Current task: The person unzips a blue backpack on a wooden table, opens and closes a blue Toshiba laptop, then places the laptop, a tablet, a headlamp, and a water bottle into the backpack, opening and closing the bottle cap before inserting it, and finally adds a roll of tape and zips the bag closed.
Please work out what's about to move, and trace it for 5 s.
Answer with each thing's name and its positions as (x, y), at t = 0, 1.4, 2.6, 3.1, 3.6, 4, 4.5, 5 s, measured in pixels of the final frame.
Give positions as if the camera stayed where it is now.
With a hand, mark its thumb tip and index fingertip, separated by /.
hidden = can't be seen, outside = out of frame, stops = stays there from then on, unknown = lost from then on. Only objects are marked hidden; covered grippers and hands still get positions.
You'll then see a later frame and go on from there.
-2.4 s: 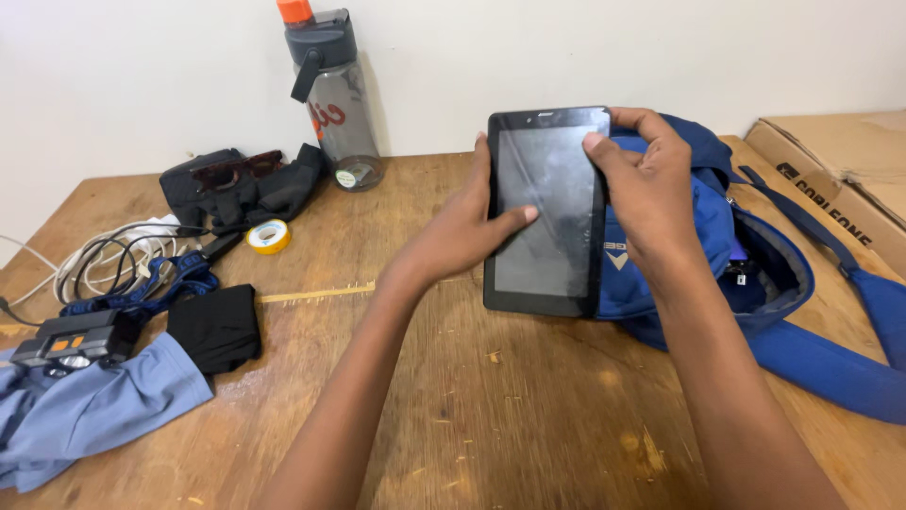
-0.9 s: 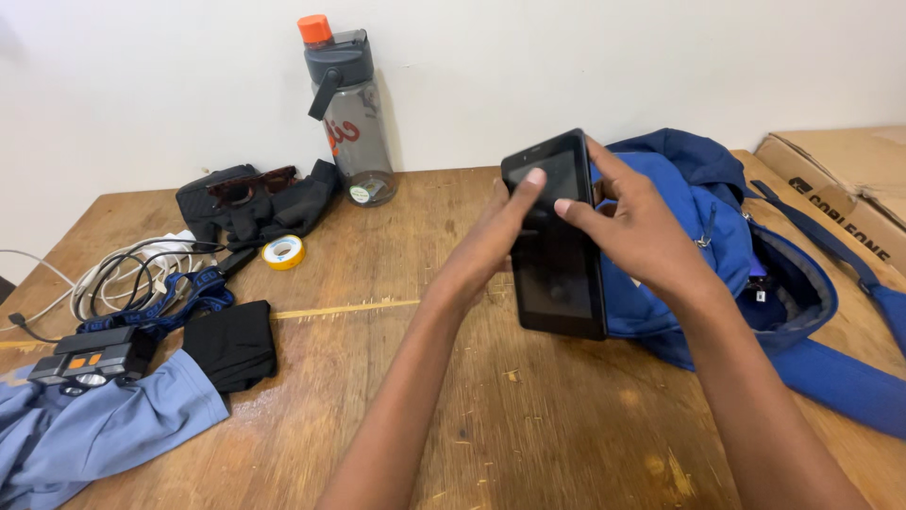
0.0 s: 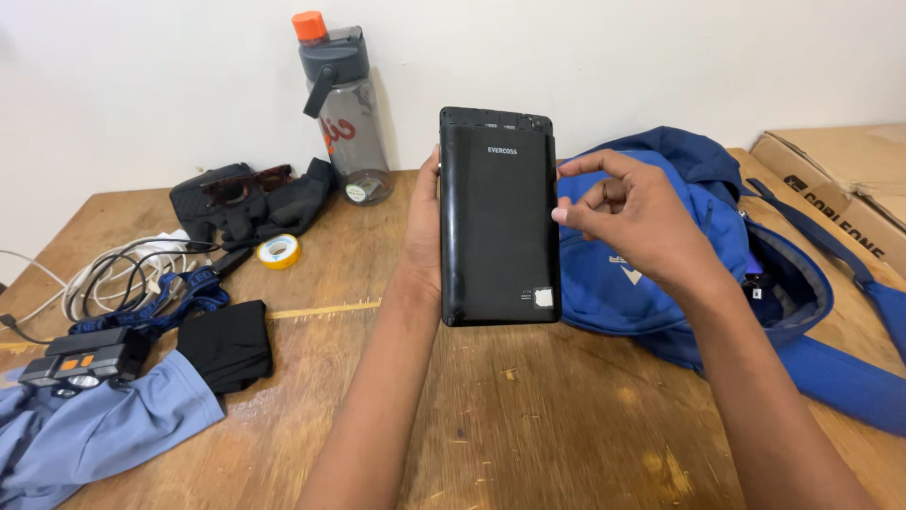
black tablet: (498, 217) (880, 201) (718, 272) (721, 250) (703, 244) (694, 224) (700, 226) (678, 213)
blue backpack: (687, 248) (675, 267) (692, 238) (688, 243) (689, 243) (690, 243) (719, 245) (717, 244)
left hand: (436, 142)/(506, 147) (578, 158)/(571, 163) (588, 145)/(583, 146) (590, 151)/(587, 148) (593, 147)/(586, 145) (613, 152)/(610, 147) (709, 165)/(712, 155) (682, 155)/(680, 145)
right hand: (556, 213)/(555, 180) (777, 205)/(765, 135) (697, 266)/(713, 255) (695, 257)/(724, 220) (703, 297)/(693, 225) (700, 271)/(706, 227) (706, 266)/(721, 235) (680, 243)/(702, 217)

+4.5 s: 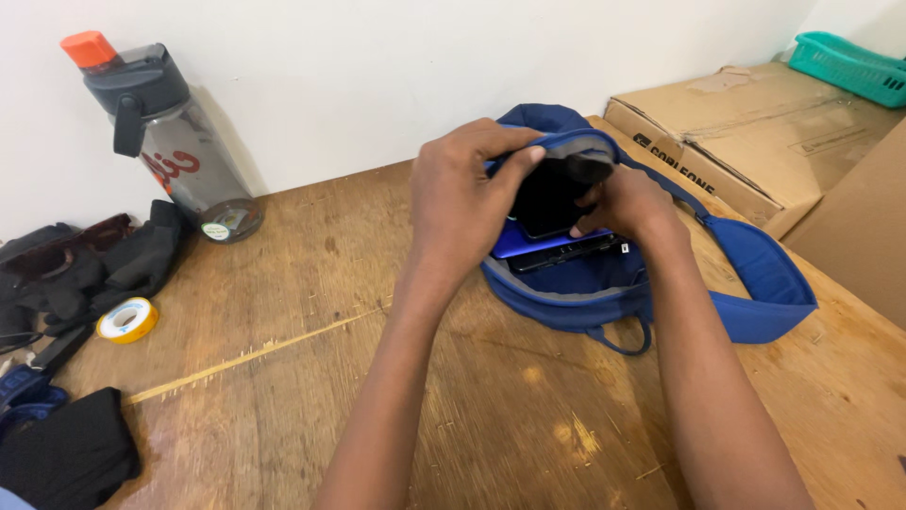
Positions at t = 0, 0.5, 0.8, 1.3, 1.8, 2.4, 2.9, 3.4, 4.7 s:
blue backpack: (563, 227) (565, 223) (559, 229) (549, 232) (494, 248) stops
headlamp with blue strap: (25, 394) (25, 394) (25, 394) (25, 394) (25, 394) (25, 394) (25, 394) outside (215, 310)
left hand: (534, 150)/(536, 139) (510, 143)/(507, 132) (486, 146)/(481, 137) (464, 180)/(454, 171) (431, 214)/(416, 174) (269, 323)/(264, 297) (242, 312)/(242, 328) (8, 442)/outside (313, 283)/(264, 214)
right hand: (580, 235)/(587, 203) (554, 217)/(569, 187) (559, 238)/(558, 212) (533, 221)/(532, 236) (456, 239)/(437, 185) (434, 232)/(477, 246) (444, 249)/(460, 248) (449, 241)/(433, 214) (360, 282)/(344, 232)

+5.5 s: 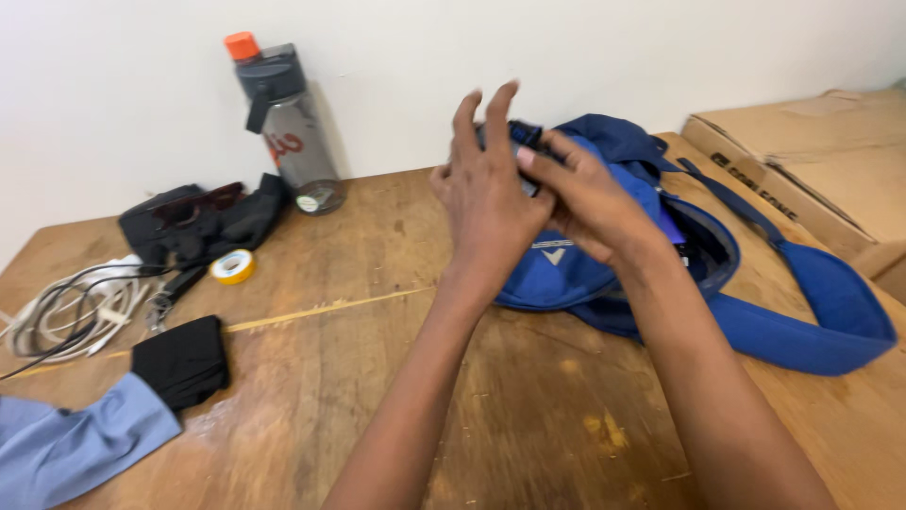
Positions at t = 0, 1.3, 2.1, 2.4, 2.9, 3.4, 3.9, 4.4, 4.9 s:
blue backpack: (616, 234) (617, 234) (611, 232) (627, 234) (626, 230) (622, 232) (578, 213) stops
headlamp with blue strap: (521, 153) (613, 245) (656, 213) (656, 213) (658, 217) (657, 218) hidden hidden hidden
left hand: (561, 177)/(511, 74) (544, 146)/(544, 141) (607, 174)/(618, 147) (588, 155)/(598, 132) (577, 156)/(585, 136) (565, 172)/(570, 152) (526, 206)/(528, 186) (297, 237)/(280, 204) (252, 204)/(234, 189)
right hand: (525, 153)/(510, 144) (612, 224)/(626, 215) (676, 171)/(681, 202) (667, 186)/(669, 194) (687, 259)/(701, 174) (687, 241)/(701, 187) (588, 173)/(591, 149) (447, 221)/(454, 194) (299, 172)/(338, 126)

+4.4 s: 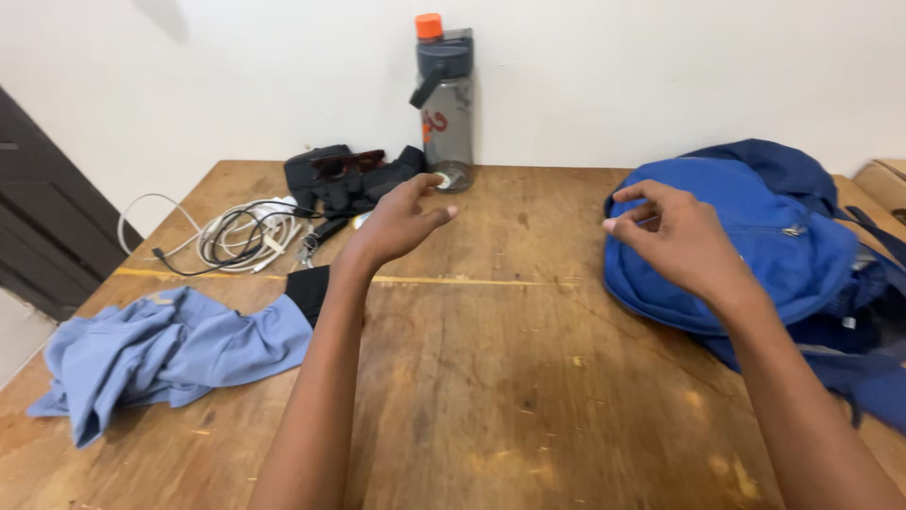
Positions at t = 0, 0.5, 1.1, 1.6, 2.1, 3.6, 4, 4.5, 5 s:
clear water bottle with orange cap: (444, 108) (444, 108) (437, 102) (497, 177) (691, 186) (731, 270) (656, 170) (657, 172) (651, 215)
left hand: (454, 212)/(440, 178) (416, 173)/(397, 157) (423, 173)/(411, 160) (490, 213)/(441, 136) (640, 259)/(640, 135) (752, 299)/(729, 208) (653, 191)/(694, 121) (644, 200)/(684, 119) (640, 259)/(666, 160)
right hand: (611, 225)/(620, 199) (454, 151)/(496, 113) (404, 107)/(456, 85) (480, 185)/(523, 138) (773, 209)/(766, 208) (877, 177)/(834, 144) (769, 231)/(787, 139) (789, 199)/(774, 148) (785, 180)/(764, 164)

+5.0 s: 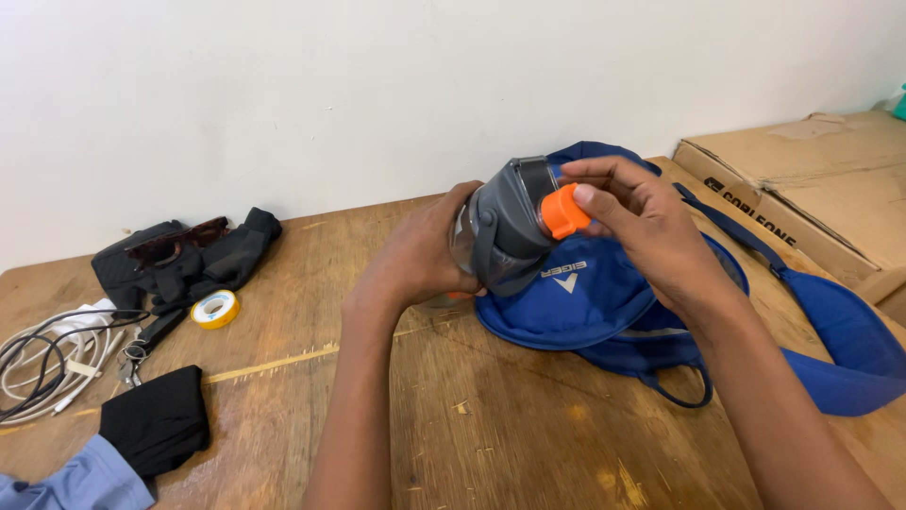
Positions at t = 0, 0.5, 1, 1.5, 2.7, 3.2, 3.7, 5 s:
clear water bottle with orange cap: (488, 238) (491, 243) (489, 246) (495, 236) (522, 256) (494, 283) (485, 275) (472, 283)
left hand: (483, 290)/(482, 184) (483, 292)/(474, 191) (481, 294)/(474, 184) (503, 312)/(484, 157) (527, 321)/(517, 191) (502, 339)/(510, 223) (490, 333)/(492, 207) (465, 343)/(488, 217)
right hand: (578, 191)/(562, 175) (561, 224)/(577, 203) (568, 225)/(577, 204) (568, 190)/(582, 188) (630, 175)/(632, 214) (603, 216)/(586, 179) (594, 244)/(583, 142) (606, 241)/(579, 197)

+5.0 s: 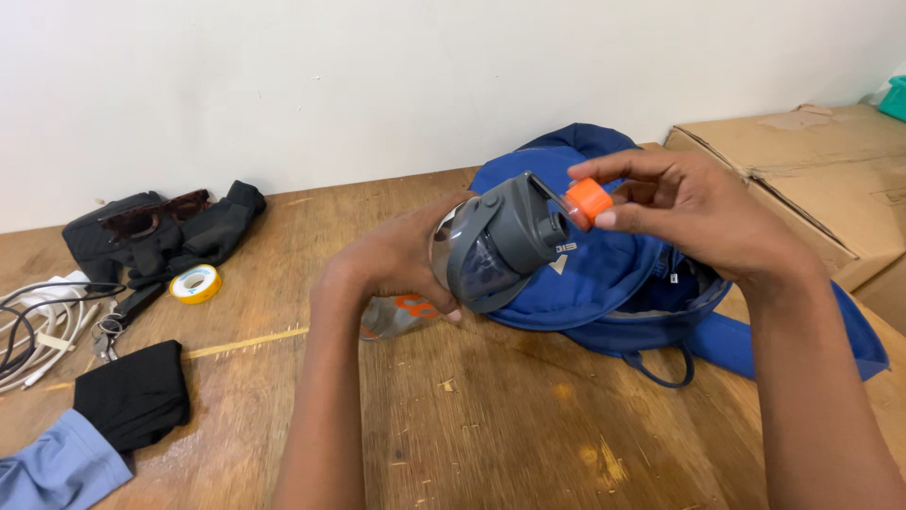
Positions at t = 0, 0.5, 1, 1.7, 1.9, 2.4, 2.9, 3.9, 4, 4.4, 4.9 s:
clear water bottle with orange cap: (460, 264) (464, 271) (462, 260) (446, 245) (443, 245) (440, 241) (442, 232) (458, 229) (451, 235) (434, 277) (435, 274)
left hand: (452, 324)/(478, 197) (439, 342)/(489, 215) (444, 325)/(477, 198) (446, 313)/(462, 174) (443, 311)/(458, 176) (441, 307)/(466, 169) (451, 299)/(477, 168) (462, 296)/(480, 150) (453, 304)/(476, 150) (420, 343)/(457, 203) (422, 343)/(458, 209)
right hand: (597, 222)/(571, 177) (638, 135)/(597, 152) (600, 199)/(577, 181) (566, 206)/(571, 223) (574, 202)/(562, 176) (566, 188)/(560, 222) (581, 205)/(586, 229) (586, 242)/(561, 170) (590, 245)/(560, 180) (548, 266)/(526, 204) (551, 264)/(542, 214)

